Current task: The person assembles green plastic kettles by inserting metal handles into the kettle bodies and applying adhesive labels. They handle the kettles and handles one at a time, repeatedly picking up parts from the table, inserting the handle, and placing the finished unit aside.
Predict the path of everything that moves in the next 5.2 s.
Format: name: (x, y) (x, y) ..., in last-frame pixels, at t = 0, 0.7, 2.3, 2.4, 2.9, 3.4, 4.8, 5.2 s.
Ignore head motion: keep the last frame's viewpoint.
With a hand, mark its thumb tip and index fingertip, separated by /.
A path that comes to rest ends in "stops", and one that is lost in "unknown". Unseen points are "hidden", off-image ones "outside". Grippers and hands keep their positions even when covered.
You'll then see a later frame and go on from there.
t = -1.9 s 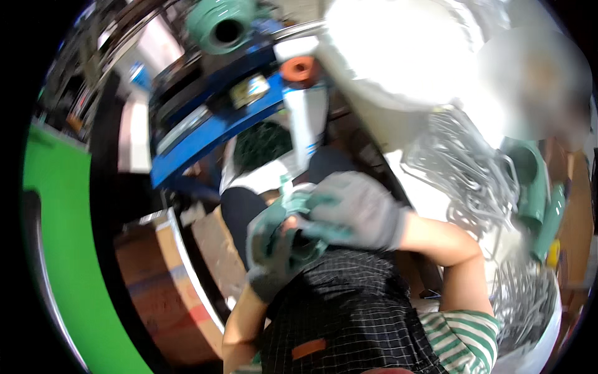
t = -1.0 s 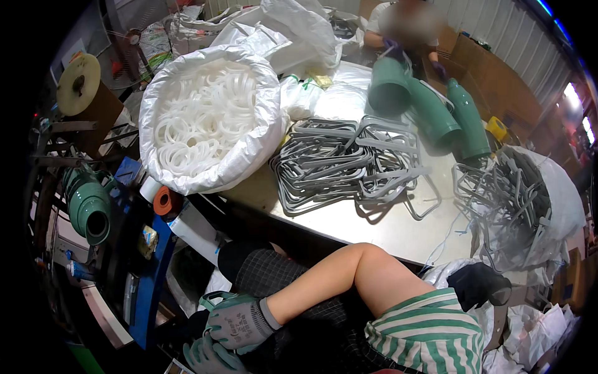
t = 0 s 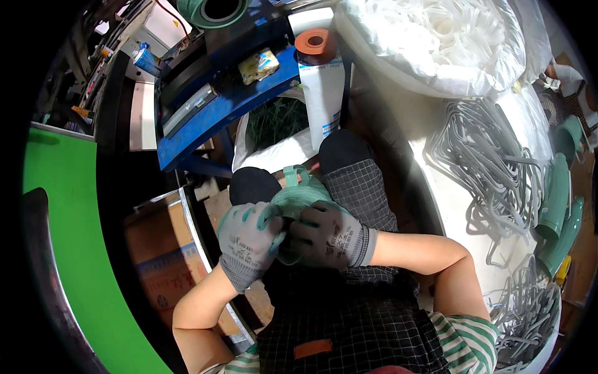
green plastic kettle body: (297, 206) (300, 216) (302, 207) (300, 207) (303, 217) (303, 217) (303, 217) (331, 226)
left hand: (277, 235)/(276, 223) (316, 255)/(291, 211) (281, 224)/(280, 210) (280, 231)/(280, 219) (275, 184)/(278, 169) (311, 119)/(281, 100) (333, 129)/(329, 121) (317, 210)/(313, 201)
right hand: (304, 255)/(293, 247) (323, 257)/(310, 244) (311, 248)/(296, 237) (313, 252)/(296, 237) (333, 122)/(338, 113) (343, 128)/(340, 122) (354, 125)/(353, 115) (391, 236)/(370, 227)

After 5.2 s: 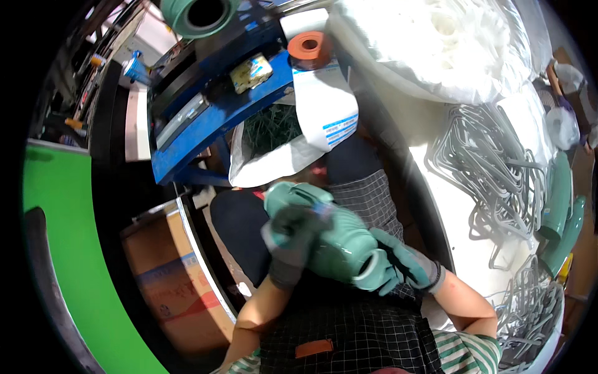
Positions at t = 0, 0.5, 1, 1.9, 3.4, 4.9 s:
green plastic kettle body: (332, 238) (311, 224) (313, 226) (460, 53) outside outside
green plastic kettle body: hidden hidden hidden (185, 86) (292, 267) (300, 263)
small blue and white label: (323, 211) (253, 203) (266, 202) hidden hidden hidden
left hand: (317, 223)/(312, 214) (244, 214)/(248, 208) (245, 220)/(232, 210) (276, 192)/(260, 176) (290, 306)/(280, 301) (295, 250)/(274, 222)
right hand: (393, 246)/(372, 236) (376, 292)/(391, 225) (376, 299)/(389, 231) (530, 239)/(525, 155) (422, 165)/(428, 166) (385, 276)/(380, 230)

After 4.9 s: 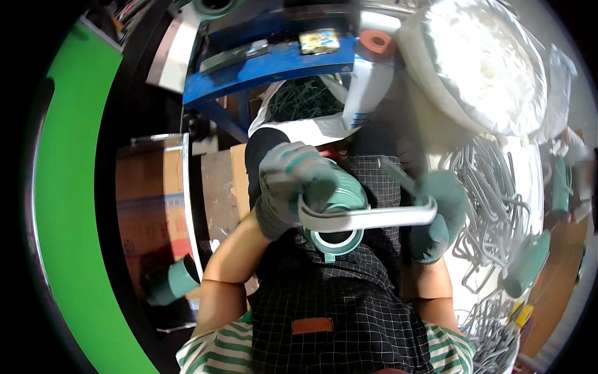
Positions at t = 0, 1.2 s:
green plastic kettle body: (335, 208) (316, 235)
grey U-shaped handle: (368, 219) (289, 118)
left hand: (331, 194)/(326, 159) (241, 177)/(257, 193)
right hand: (429, 218)/(421, 188) (359, 174)/(364, 143)

